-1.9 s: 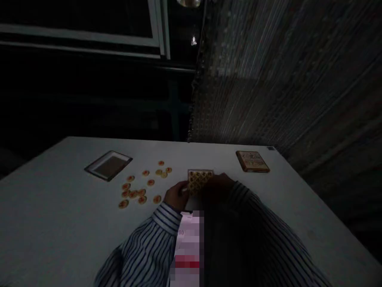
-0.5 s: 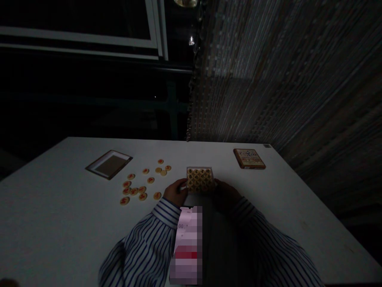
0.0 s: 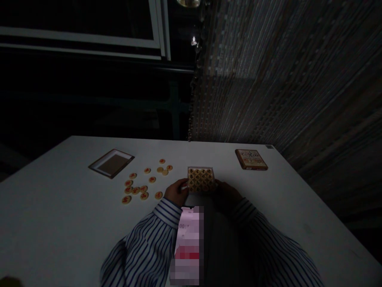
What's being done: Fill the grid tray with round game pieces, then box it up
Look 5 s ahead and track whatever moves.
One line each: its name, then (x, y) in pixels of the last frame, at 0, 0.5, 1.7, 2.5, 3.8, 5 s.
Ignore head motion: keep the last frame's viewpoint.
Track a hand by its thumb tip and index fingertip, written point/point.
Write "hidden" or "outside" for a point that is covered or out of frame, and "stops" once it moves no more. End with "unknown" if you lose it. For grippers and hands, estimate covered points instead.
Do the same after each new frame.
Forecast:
round wooden piece with red character: (144, 195) (144, 195) hidden hidden (144, 195) (162, 185)
left hand: (188, 188)/(189, 180) (188, 189)/(189, 180) (148, 187)/(146, 180) (143, 198)/(141, 190) (145, 197)/(142, 189) (161, 189)/(160, 179)
right hand: (215, 192)/(212, 181) (214, 193)/(212, 179) (211, 178)/(208, 175) (166, 182)/(165, 182) (157, 192)/(155, 190) (186, 180)/(184, 178)

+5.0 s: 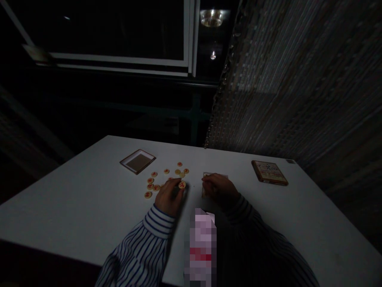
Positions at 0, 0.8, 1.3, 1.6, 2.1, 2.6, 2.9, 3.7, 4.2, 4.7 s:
round wooden piece with red character: (182, 185) (201, 182) hidden hidden hidden (212, 187) (211, 188) stops
left hand: (182, 188)/(181, 180) (202, 184)/(203, 177) (210, 190)/(211, 183) (211, 191)/(212, 184) (211, 192)/(212, 184) (210, 187)/(210, 183) (209, 188)/(209, 185) stops
right hand: (205, 184)/(202, 181) (220, 187)/(217, 184) (221, 187)/(217, 184) (218, 189)/(215, 186) (215, 188)/(212, 187) (214, 188)/(212, 185) (214, 188)/(210, 184) stops

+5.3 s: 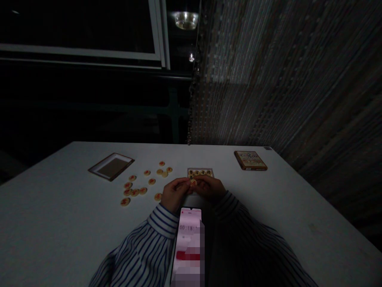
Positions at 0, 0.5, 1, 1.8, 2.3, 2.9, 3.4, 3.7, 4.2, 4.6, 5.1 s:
round wooden piece with red character: (193, 183) (194, 184) (194, 184) (192, 182) (196, 174) hidden hidden hidden hidden hidden hidden
right hand: (193, 186)/(192, 181) (195, 184)/(194, 181) (197, 182)/(193, 178) (193, 186)/(190, 178) (197, 178)/(194, 171) (199, 182)/(197, 178) (199, 187)/(197, 185) (199, 188)/(198, 187) stops

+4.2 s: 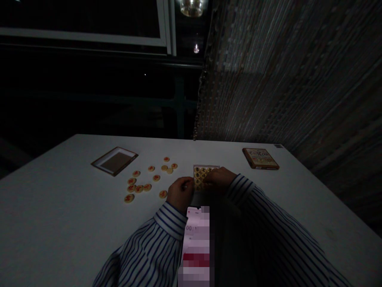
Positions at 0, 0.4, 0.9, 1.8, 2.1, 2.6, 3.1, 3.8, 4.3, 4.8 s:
right hand: (206, 187)/(206, 186) (208, 187)/(206, 187) (208, 188)/(207, 187) (207, 186)/(208, 186) (207, 187)/(208, 187) (211, 184)/(209, 181) (221, 182)/(219, 173) (224, 196)/(217, 180) stops

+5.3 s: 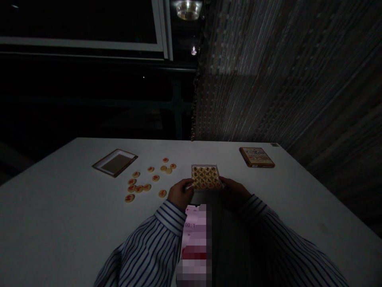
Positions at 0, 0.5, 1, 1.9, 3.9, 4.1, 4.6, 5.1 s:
left hand: (193, 187)/(194, 181) (193, 187)/(194, 181) (193, 185)/(193, 180) (194, 184)/(194, 178) (129, 185)/(129, 181) (131, 187)/(132, 182) (138, 193)/(137, 184) (140, 192)/(139, 183)

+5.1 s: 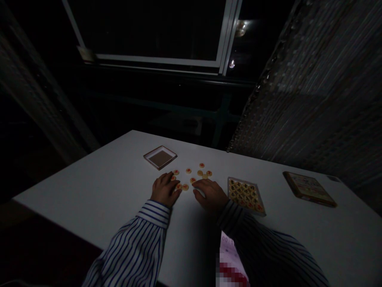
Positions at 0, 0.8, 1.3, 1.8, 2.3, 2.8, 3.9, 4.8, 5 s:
round wooden piece with red character: (178, 187) (179, 184) (181, 183) (186, 183) (198, 186) (215, 188) (235, 181) (235, 187) (235, 188)
left hand: (179, 190)/(179, 182) (181, 187)/(180, 180) (182, 186)/(183, 178) (187, 188)/(186, 178) (200, 191)/(200, 181) (219, 193)/(217, 185) (237, 185)/(236, 178) (237, 191)/(235, 182) (237, 192)/(235, 183)
right hand: (196, 191)/(192, 186) (196, 191)/(192, 186) (197, 188)/(194, 183) (208, 183)/(203, 176) (226, 182)/(220, 175) (239, 185)/(232, 179) (248, 184)/(241, 182) (241, 189)/(237, 186) (240, 189)/(236, 185)

